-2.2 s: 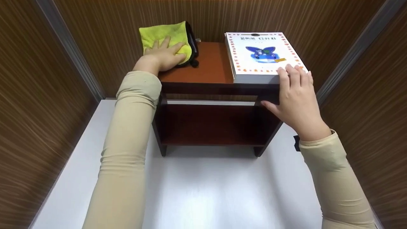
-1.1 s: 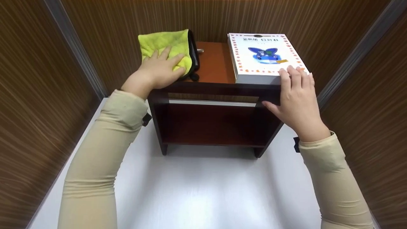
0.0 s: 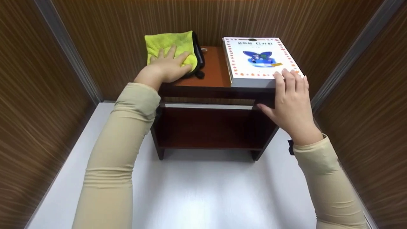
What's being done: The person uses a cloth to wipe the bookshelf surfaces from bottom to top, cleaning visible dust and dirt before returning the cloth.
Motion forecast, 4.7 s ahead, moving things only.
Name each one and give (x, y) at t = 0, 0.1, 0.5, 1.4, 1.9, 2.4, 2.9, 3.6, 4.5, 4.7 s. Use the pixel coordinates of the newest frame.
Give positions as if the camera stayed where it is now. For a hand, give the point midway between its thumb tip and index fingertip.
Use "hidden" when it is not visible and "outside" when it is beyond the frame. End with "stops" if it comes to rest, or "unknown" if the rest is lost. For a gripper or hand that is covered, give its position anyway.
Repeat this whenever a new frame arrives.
yellow-green cloth with black trim: (174, 54) (174, 51) (173, 48) (170, 47) (165, 56) (165, 61) (172, 53) hidden (179, 61) (179, 61)
left hand: (194, 56) (194, 54) (193, 49) (190, 51) (186, 59) (187, 64) (193, 56) unknown

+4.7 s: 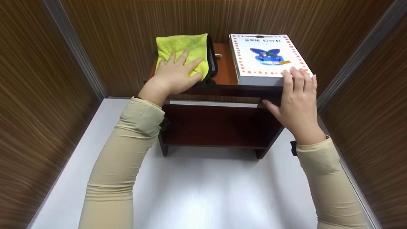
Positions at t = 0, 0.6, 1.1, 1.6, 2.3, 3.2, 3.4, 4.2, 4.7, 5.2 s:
yellow-green cloth with black trim: (186, 59) (190, 52) (192, 46) (193, 47) (198, 60) (203, 52) (202, 49) (204, 52) (205, 63) (206, 55)
left hand: (206, 64) (211, 55) (214, 49) (215, 51) (219, 66) (224, 55) (225, 51) (225, 57) (229, 70) (230, 58)

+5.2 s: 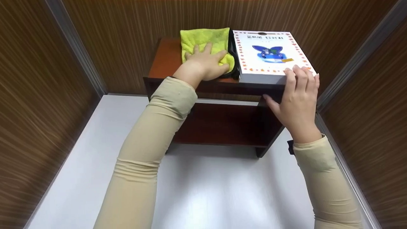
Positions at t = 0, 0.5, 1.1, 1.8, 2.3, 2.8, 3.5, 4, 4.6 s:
yellow-green cloth with black trim: (208, 52) (208, 48) (205, 65) (162, 76) (145, 94) (154, 136) (151, 159) (147, 106) (148, 98)
left hand: (232, 55) (230, 51) (218, 72) (170, 76) (148, 93) (160, 133) (163, 153) (151, 106) (153, 99)

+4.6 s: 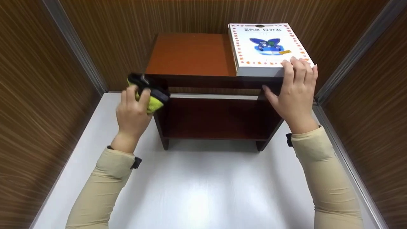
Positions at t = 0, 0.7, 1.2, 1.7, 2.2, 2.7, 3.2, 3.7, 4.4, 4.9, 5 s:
yellow-green cloth with black trim: (148, 94) (159, 157) (154, 113) (161, 91) (190, 142) (257, 136) (220, 135) (171, 133) (211, 134) (246, 136) (244, 135)
left hand: (152, 95) (168, 152) (162, 111) (169, 90) (206, 143) (269, 152) (232, 148) (182, 145) (221, 148) (259, 148) (257, 148)

